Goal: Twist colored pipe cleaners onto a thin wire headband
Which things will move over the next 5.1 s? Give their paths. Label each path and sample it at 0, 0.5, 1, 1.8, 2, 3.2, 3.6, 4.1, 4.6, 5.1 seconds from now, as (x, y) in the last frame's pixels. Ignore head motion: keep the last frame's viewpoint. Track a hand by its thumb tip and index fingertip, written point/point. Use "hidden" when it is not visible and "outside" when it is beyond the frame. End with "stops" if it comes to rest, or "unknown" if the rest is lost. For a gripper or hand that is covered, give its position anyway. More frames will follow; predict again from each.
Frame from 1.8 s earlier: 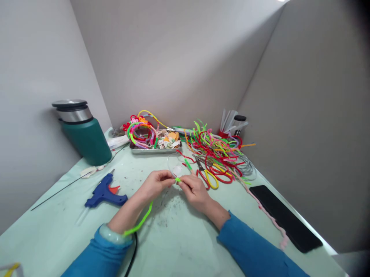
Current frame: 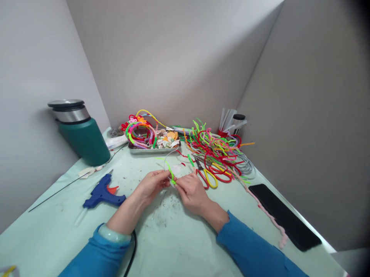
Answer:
lime green pipe cleaner: (170, 170) (165, 176) (166, 181) (168, 182) (168, 183) (150, 208) (157, 206) (160, 194) (173, 177) (171, 177)
left hand: (172, 173)/(172, 178) (177, 180)/(173, 181) (178, 184)/(175, 184) (178, 183)/(173, 189) (179, 183)/(175, 189) (177, 182)/(178, 183) (176, 180)/(178, 180) (175, 177)/(173, 175) (175, 175)/(173, 171) (168, 176)/(168, 164)
right hand: (177, 186)/(177, 190) (178, 186)/(178, 191) (178, 186)/(179, 190) (178, 184)/(175, 184) (181, 181)/(178, 183) (180, 180)/(179, 181) (181, 181)/(180, 183) (176, 187)/(176, 190) (176, 186)/(173, 185) (176, 186)/(173, 187)

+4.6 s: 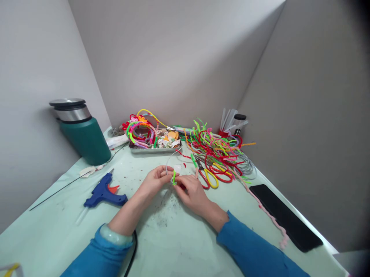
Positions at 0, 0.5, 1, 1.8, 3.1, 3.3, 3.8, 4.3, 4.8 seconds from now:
lime green pipe cleaner: (174, 177) (172, 177) (174, 179) (143, 187) (172, 178) (174, 177) (174, 176) stops
left hand: (176, 175)/(173, 170) (169, 175)/(169, 164) (171, 178)/(177, 178) (177, 176)/(173, 187) (174, 178)/(178, 178) (174, 178)/(177, 178) (175, 175)/(175, 177) (176, 179)/(178, 182) (177, 177)/(173, 176)
right hand: (176, 186)/(174, 185) (177, 186)/(174, 186) (179, 183)/(176, 182) (180, 182)/(180, 185) stops

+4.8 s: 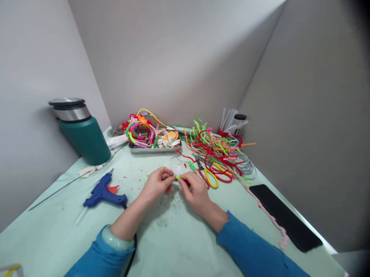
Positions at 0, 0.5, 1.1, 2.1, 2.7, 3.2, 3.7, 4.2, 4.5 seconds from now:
lime green pipe cleaner: (177, 177) (171, 164) (172, 167) (164, 177) (164, 178) (164, 180) (165, 175) (152, 188) (156, 179)
left hand: (177, 177)/(173, 176) (176, 174)/(172, 173) (175, 176)/(173, 176) (175, 174)/(175, 178) (176, 175)/(174, 182) (174, 171)/(176, 181) (172, 168)/(173, 182) (165, 162)/(165, 183) (177, 172)/(174, 185)
right hand: (182, 181)/(179, 181) (178, 185)/(177, 187) (176, 185)/(177, 179) (181, 185)/(168, 186) (180, 187)/(168, 188) (178, 188)/(167, 191) (179, 184)/(176, 179) (178, 184)/(175, 183) (179, 183)/(176, 183)

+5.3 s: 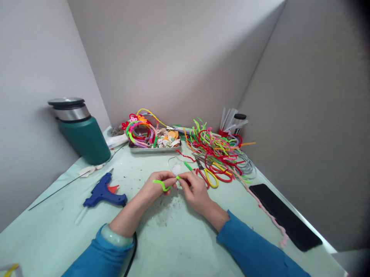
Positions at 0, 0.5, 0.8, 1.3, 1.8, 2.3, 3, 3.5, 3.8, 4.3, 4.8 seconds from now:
lime green pipe cleaner: (162, 185) (161, 195) (159, 202) (162, 199) (165, 195) (162, 200) (172, 174) (174, 176) (173, 179) (174, 174) (171, 173)
left hand: (178, 179)/(177, 182) (182, 184)/(178, 187) (179, 183)/(179, 185) (181, 183)/(178, 181) (175, 173)/(173, 182) (178, 176)/(177, 185) (176, 176)/(174, 182) stops
right hand: (182, 181)/(178, 180) (182, 182)/(181, 183) (182, 182)/(181, 183) (182, 181)/(181, 182) (183, 181)/(182, 182) (180, 184)/(177, 185) (179, 183)/(180, 184) (178, 185)/(179, 187) stops

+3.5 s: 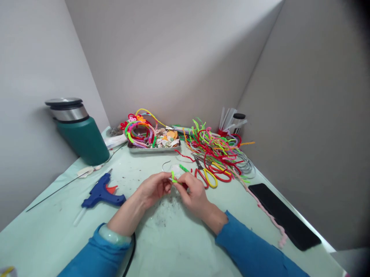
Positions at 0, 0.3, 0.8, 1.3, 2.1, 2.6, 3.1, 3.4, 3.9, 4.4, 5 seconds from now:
thin wire headband with green wrapping: (175, 171) (178, 170) (176, 170) (175, 170) (177, 171) (181, 168) (181, 170) (183, 170) (181, 169) (178, 171) (177, 170)
lime green pipe cleaner: (173, 176) (172, 178) (173, 174) (170, 173) (158, 192) (159, 195) (160, 199) (164, 193) (176, 178) (173, 169) (172, 173)
left hand: (172, 175)/(172, 177) (173, 174)/(174, 179) (175, 174)/(174, 178) (174, 174)/(174, 180) (175, 186)/(175, 179) (178, 182)/(177, 175) (179, 182)/(177, 180) (175, 173)/(174, 177) (177, 175)/(177, 185) (175, 175)/(172, 182) (173, 173)/(170, 179)
right hand: (177, 185)/(178, 187) (176, 188)/(176, 189) (178, 185)/(178, 188) (176, 187)/(176, 190) (179, 183)/(179, 186) (179, 182)/(176, 182) (180, 180)/(181, 184) (182, 178)/(183, 183) (180, 181)/(179, 184) (178, 184)/(177, 184) (177, 185)/(176, 187)

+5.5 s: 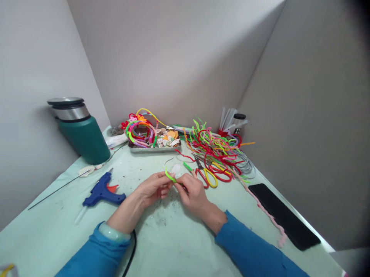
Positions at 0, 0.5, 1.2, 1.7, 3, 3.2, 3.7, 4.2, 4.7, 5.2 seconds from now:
lime green pipe cleaner: (167, 173) (170, 178) (160, 192) (160, 193) (160, 194) (161, 195) (164, 191) (175, 178) (170, 182) (172, 177)
left hand: (176, 177)/(172, 182) (177, 184)/(175, 182) (176, 183)/(175, 182) (174, 182)/(174, 181) (175, 182)/(173, 184) (176, 183)/(175, 186) (172, 178)/(171, 178) (175, 178)/(174, 183) (175, 175)/(174, 176) (174, 176)/(171, 173)

